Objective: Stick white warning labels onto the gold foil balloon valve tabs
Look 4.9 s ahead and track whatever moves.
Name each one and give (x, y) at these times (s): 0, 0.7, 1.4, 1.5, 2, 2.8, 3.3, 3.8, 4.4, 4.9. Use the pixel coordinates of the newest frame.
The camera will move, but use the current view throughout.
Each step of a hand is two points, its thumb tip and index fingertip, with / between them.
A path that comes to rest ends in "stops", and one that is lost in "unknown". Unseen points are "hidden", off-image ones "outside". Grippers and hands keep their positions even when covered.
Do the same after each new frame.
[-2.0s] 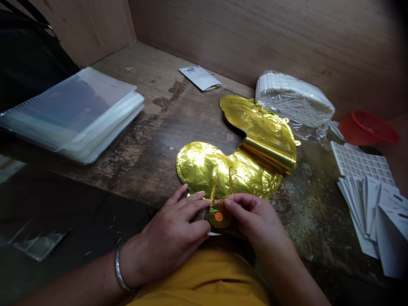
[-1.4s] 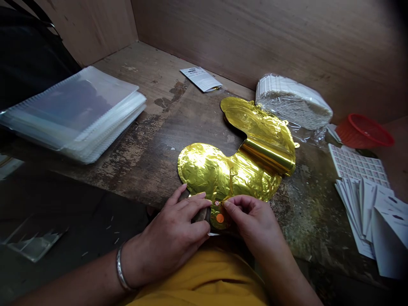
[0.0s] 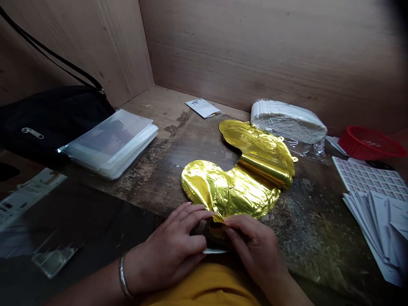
gold foil balloon: (229, 189) (229, 184) (259, 145) (259, 148) stops
sheet of CE warning labels: (214, 252) (221, 251) (222, 243) (221, 245) (219, 231) (220, 234) (219, 240) (220, 235) (224, 241) (224, 244)
left hand: (201, 249)/(202, 252) (213, 251)/(211, 250) (203, 235)/(214, 237) (206, 238)/(215, 240) (191, 198)/(190, 210) (190, 221)/(180, 191) (197, 223)/(198, 215) (202, 226)/(200, 210) (195, 229)/(193, 214) (196, 233)/(192, 240)
right hand: (228, 227)/(223, 229) (233, 208)/(239, 213) (272, 139)/(273, 141) (277, 136)/(278, 136) (268, 219)/(258, 211) (256, 229)/(268, 204) (256, 233)/(263, 218) (251, 245)/(248, 231) (258, 250)/(255, 236) (262, 243)/(264, 248)

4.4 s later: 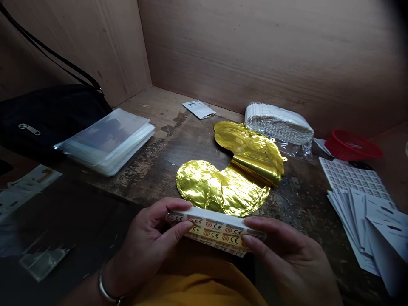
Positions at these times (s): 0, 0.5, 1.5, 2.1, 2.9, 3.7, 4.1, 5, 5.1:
sheet of CE warning labels: (214, 230) (215, 233) (206, 233) (201, 234) (198, 236) (204, 237) (210, 235) (206, 236) (211, 239)
small CE warning label: hidden hidden hidden hidden hidden (203, 218) (220, 197) (211, 210) (234, 196)
left hand: (188, 220)/(187, 208) (189, 224)/(185, 230) (202, 228)/(208, 234) (201, 223)/(202, 235) (199, 222)/(202, 235) (195, 224)/(202, 223) (196, 216)/(200, 222) (195, 222)/(196, 201) (194, 230)/(193, 198)
right hand: (245, 237)/(242, 226) (249, 231)/(250, 236) (210, 220)/(203, 216) (211, 222)/(205, 220) (210, 220)/(202, 217) (207, 214)/(209, 221) (218, 203)/(215, 203) (217, 209)/(217, 215) (231, 199)/(231, 204)

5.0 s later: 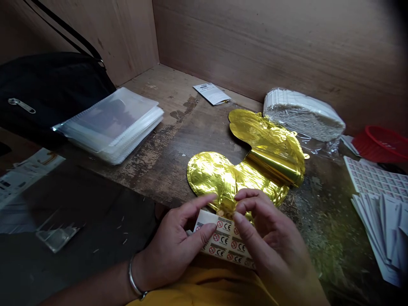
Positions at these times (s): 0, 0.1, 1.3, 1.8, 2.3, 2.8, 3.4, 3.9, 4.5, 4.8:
sheet of CE warning labels: (224, 241) (228, 242) (223, 242) (223, 241) (223, 239) (216, 237) (220, 242) (229, 246) (234, 250) (233, 248)
small CE warning label: (231, 212) (259, 198) (225, 208) (225, 208) (227, 209) (227, 209) hidden hidden hidden hidden
left hand: (211, 223)/(211, 198) (209, 232)/(206, 195) (207, 231)/(204, 236) (208, 230)/(206, 234) (212, 232)/(208, 234) (210, 231)/(207, 233) (205, 234)/(201, 240) (209, 235)/(204, 240) (212, 240)/(208, 247) (215, 241)/(209, 244)
right hand: (242, 213)/(242, 220) (258, 202)/(258, 208) (229, 205)/(232, 214) (228, 205)/(232, 215) (230, 207)/(232, 216) (244, 203)/(248, 205) (233, 225)/(224, 221) (236, 206)/(233, 217) (236, 207)/(239, 214) (243, 201)/(240, 210)

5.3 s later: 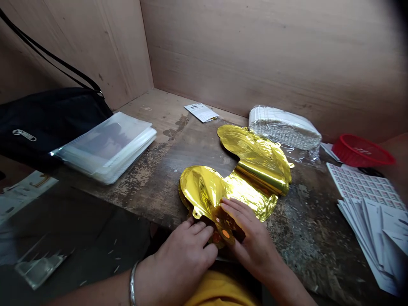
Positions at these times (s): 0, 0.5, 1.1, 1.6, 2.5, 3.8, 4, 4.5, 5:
gold foil balloon: (226, 194) (237, 182) (254, 153) stops
sheet of CE warning labels: (221, 259) (218, 254) (225, 246) (222, 259) (209, 260) (214, 261) (214, 261) (213, 258) (219, 266)
small CE warning label: hidden hidden hidden hidden hidden hidden (215, 239) (216, 241) (235, 215)
left hand: (213, 257)/(211, 257) (206, 244)/(216, 245) (203, 240)/(202, 244) (216, 246)/(207, 243) (210, 235)/(211, 256) (210, 245)/(216, 246) (210, 242)/(212, 247) (210, 239)/(211, 246) (199, 256)/(205, 246)
right hand: (228, 227)/(221, 207) (251, 178)/(247, 182) (277, 151)/(274, 152) (244, 240)/(242, 244) (226, 246)/(219, 239) (222, 240)/(223, 248) (224, 238)/(222, 239) (224, 241)/(222, 242) (238, 220)/(240, 226)

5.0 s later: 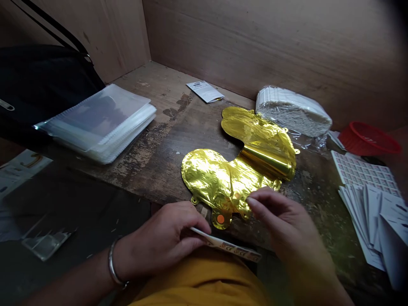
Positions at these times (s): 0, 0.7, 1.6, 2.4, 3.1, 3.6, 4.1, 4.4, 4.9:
sheet of CE warning labels: (224, 245) (211, 234) (209, 233) (210, 234) (208, 234) (211, 236) (229, 245) (224, 242) (216, 237)
small CE warning label: (241, 197) (221, 205) (220, 205) (220, 203) (219, 204) hidden hidden hidden hidden
left hand: (204, 236)/(210, 226) (202, 228)/(202, 233) (202, 228)/(203, 232) (207, 230)/(204, 232) (198, 228)/(194, 232) (198, 234)/(194, 237) (213, 240)/(205, 244) (208, 235)/(205, 236) (214, 235)/(211, 232)
right hand: (246, 202)/(246, 208) (225, 202)/(226, 209) (225, 203)/(225, 210) (221, 203)/(223, 212) (241, 204)/(240, 203) (229, 217)/(224, 218) (237, 191)/(239, 205) (240, 190)/(236, 200) (244, 187)/(240, 197)

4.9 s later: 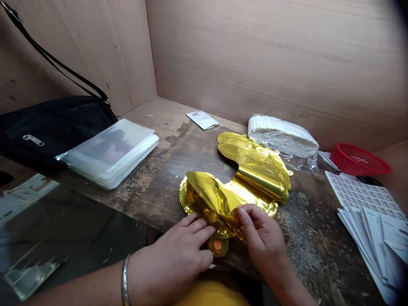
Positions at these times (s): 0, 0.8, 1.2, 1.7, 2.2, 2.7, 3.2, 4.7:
gold foil balloon: (224, 198) (231, 190) (254, 159) (253, 164) stops
sheet of CE warning labels: (212, 267) (207, 262) (206, 261) (212, 262) (209, 274) (206, 276) (213, 274) (209, 281)
left hand: (210, 264)/(207, 261) (209, 261)/(213, 258) (207, 261)/(216, 259) (204, 248)/(196, 250) (207, 263)/(205, 267) (210, 259)/(207, 265) (203, 259)/(214, 254) (211, 248)/(211, 253)
right hand: (237, 212)/(235, 222) (245, 202)/(242, 206) (273, 156)/(276, 157) (231, 255)/(227, 245) (230, 260)/(228, 257) (229, 260)/(222, 257) (233, 266)/(229, 267) (224, 252)/(226, 262)

